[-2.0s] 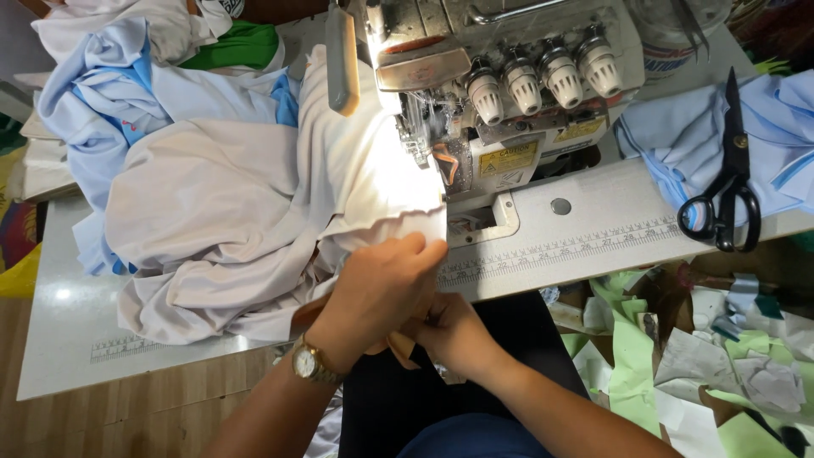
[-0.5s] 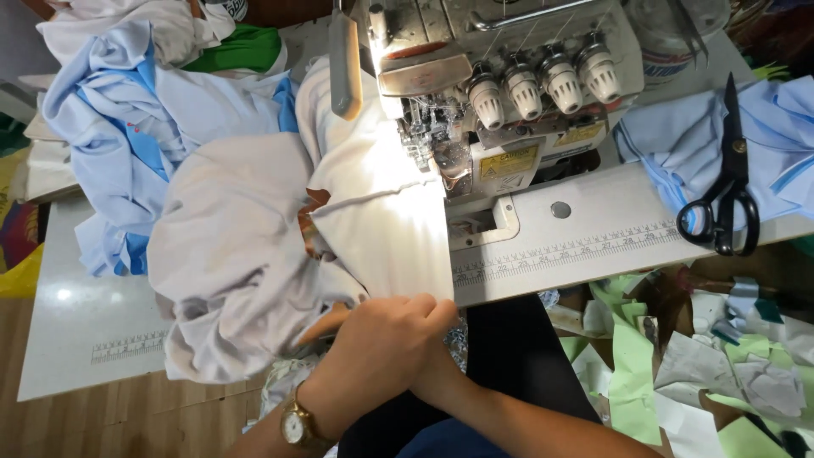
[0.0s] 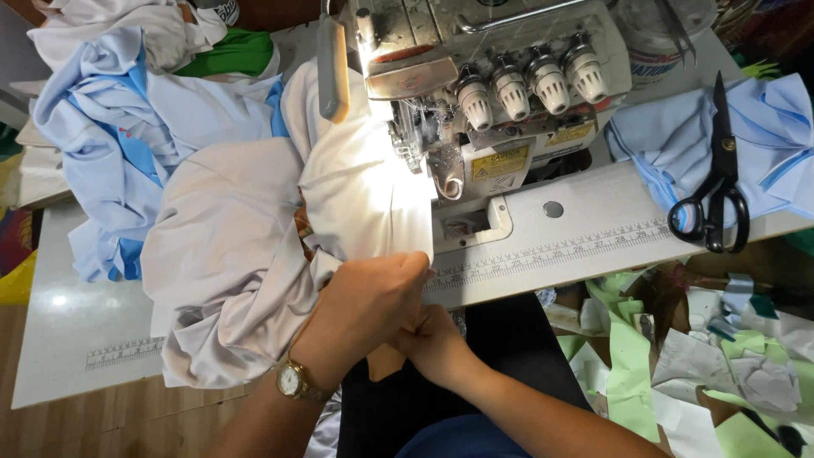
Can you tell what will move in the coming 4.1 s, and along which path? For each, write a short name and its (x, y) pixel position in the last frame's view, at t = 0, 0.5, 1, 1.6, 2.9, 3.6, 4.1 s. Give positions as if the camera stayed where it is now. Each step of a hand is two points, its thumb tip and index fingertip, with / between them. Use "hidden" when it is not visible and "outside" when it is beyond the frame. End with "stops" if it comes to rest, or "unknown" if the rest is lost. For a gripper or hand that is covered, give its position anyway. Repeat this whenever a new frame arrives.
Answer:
white and orange garment: (293, 229) (293, 222) (275, 219) (290, 207) (261, 245) (269, 246) (258, 246)
left hand: (406, 281)/(405, 288) (406, 280)/(409, 287) (404, 217)/(392, 226) (308, 272)/(300, 271) (343, 345)/(347, 333) (347, 337)/(338, 323) (335, 340)/(334, 339)
right hand: (391, 331)/(399, 345) (392, 326)/(414, 342) (402, 291)/(414, 305) (413, 278)/(421, 302) (364, 334)/(385, 351) (382, 340)/(369, 339) (360, 340)/(370, 341)

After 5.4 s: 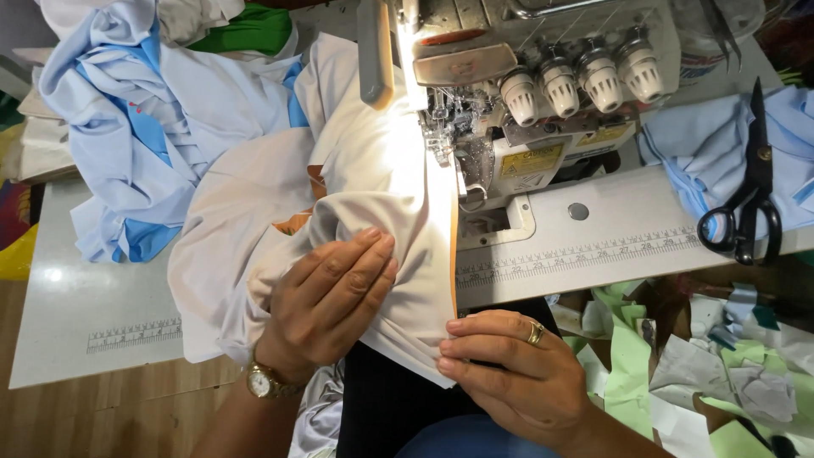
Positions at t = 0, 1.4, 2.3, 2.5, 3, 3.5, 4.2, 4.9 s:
white and orange garment: (318, 210) (322, 198) (321, 174) (317, 173) (295, 180) (296, 192) (278, 187) (293, 213)
left hand: (386, 270)/(397, 263) (417, 210)/(416, 209) (368, 209)/(375, 196) (371, 212)/(379, 197) (379, 179)/(398, 157) (428, 213)/(437, 208) (397, 185)/(411, 172) (264, 168)/(297, 148)
right hand: (441, 369)/(439, 365) (477, 276)/(472, 284) (470, 275)/(461, 284) (473, 273)/(466, 283) (467, 223)/(459, 232) (461, 217)/(452, 225) (465, 240)/(467, 205) (699, 226)/(748, 222)

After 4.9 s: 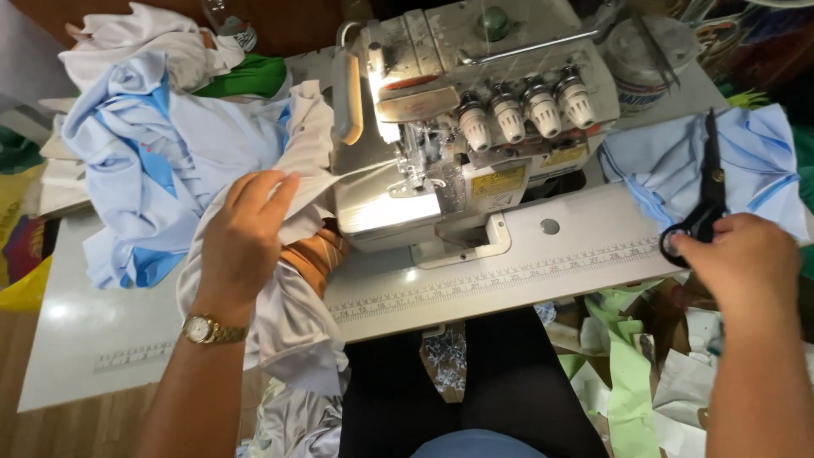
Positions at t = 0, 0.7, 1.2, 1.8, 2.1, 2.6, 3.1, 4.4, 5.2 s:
white and orange garment: (290, 235) (284, 228) (278, 232) (225, 253) (247, 249) (227, 274) (256, 265) (266, 285) (270, 296)
black tailor scissors: (710, 193) (494, 326) (444, 316) (490, 334) (545, 328) (531, 340) (557, 338) (508, 377) (487, 421)
left hand: (263, 195)/(292, 176) (270, 268)/(298, 261) (255, 282)/(281, 282) (295, 217)/(305, 188) (140, 299)/(155, 284) (299, 245)/(293, 223) (339, 317)/(318, 272) (382, 354)/(377, 350) (380, 420)/(368, 413)
right hand: (672, 236)/(718, 231) (543, 356)/(524, 365) (482, 363)/(485, 356) (552, 388)/(545, 382) (597, 377)/(582, 383) (589, 391)/(572, 389) (613, 394)/(592, 392) (575, 439)/(568, 426) (537, 443)/outside

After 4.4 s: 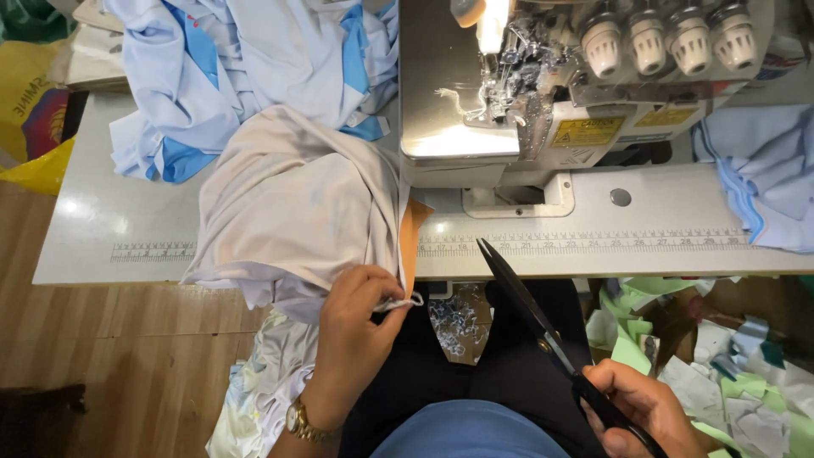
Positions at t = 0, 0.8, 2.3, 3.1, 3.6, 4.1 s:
white and orange garment: (299, 204) (310, 211) (325, 226) (328, 215) (325, 245) (412, 319)
black tailor scissors: (553, 346) (518, 386) (786, 285) (809, 193) stops
left hand: (407, 300)/(404, 295) (409, 363)/(396, 354) (445, 355)/(464, 336) (323, 279)/(325, 276) (423, 352)/(428, 337) (420, 391)/(424, 408)
right hand: (603, 422)/(589, 409) (554, 419)/(568, 440) (738, 338)/(747, 343) (673, 286)/(695, 264) (493, 361)/(480, 347) (508, 358)/(497, 335)

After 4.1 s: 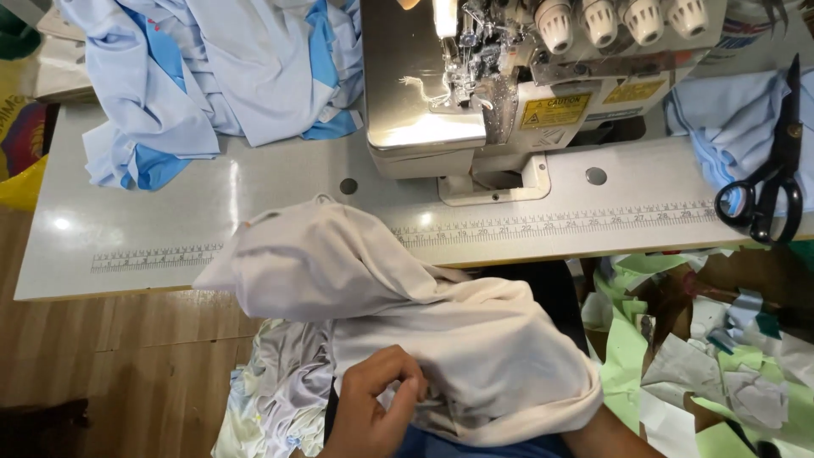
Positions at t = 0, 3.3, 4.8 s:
white and orange garment: (407, 312) (440, 408) (407, 377)
right hand: (507, 344)/(495, 322) (595, 362)/(591, 345) (461, 396)/(462, 335)

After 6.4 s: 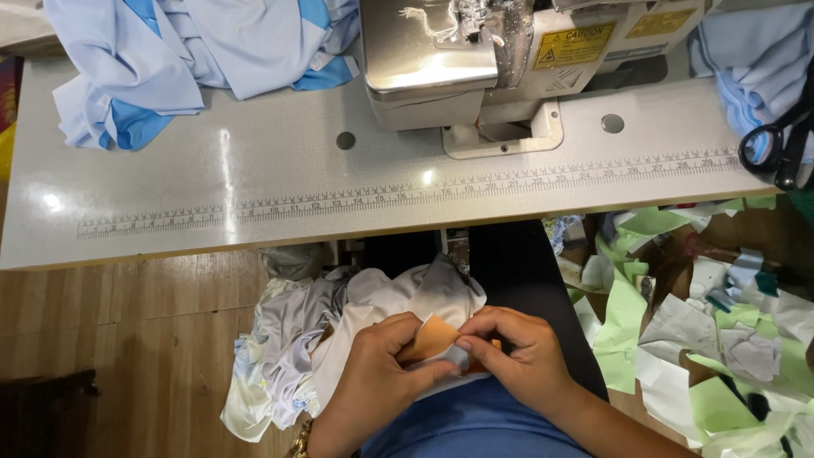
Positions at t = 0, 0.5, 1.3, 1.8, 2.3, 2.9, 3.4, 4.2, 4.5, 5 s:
white and orange garment: (407, 321) (409, 316) (405, 314) (349, 330) (321, 361) (333, 358) (528, 379) (493, 358) (500, 363) (529, 367)
left hand: (462, 369)/(410, 365) (439, 356)/(446, 362) (419, 342)/(421, 341) (270, 347)/(262, 325) (233, 436)/(247, 369) (553, 321)/(559, 291) (505, 375)/(505, 368) (485, 339)/(483, 338) (500, 311)/(502, 311) (561, 307)/(556, 296)
right hand: (461, 340)/(463, 341) (448, 387)/(460, 339) (425, 352)/(440, 319) (423, 346)/(422, 309) (398, 328)/(386, 327) (517, 315)/(486, 310) (621, 455)/(577, 326) (503, 375)/(514, 377) (525, 361)/(541, 360) (555, 356)/(574, 346)

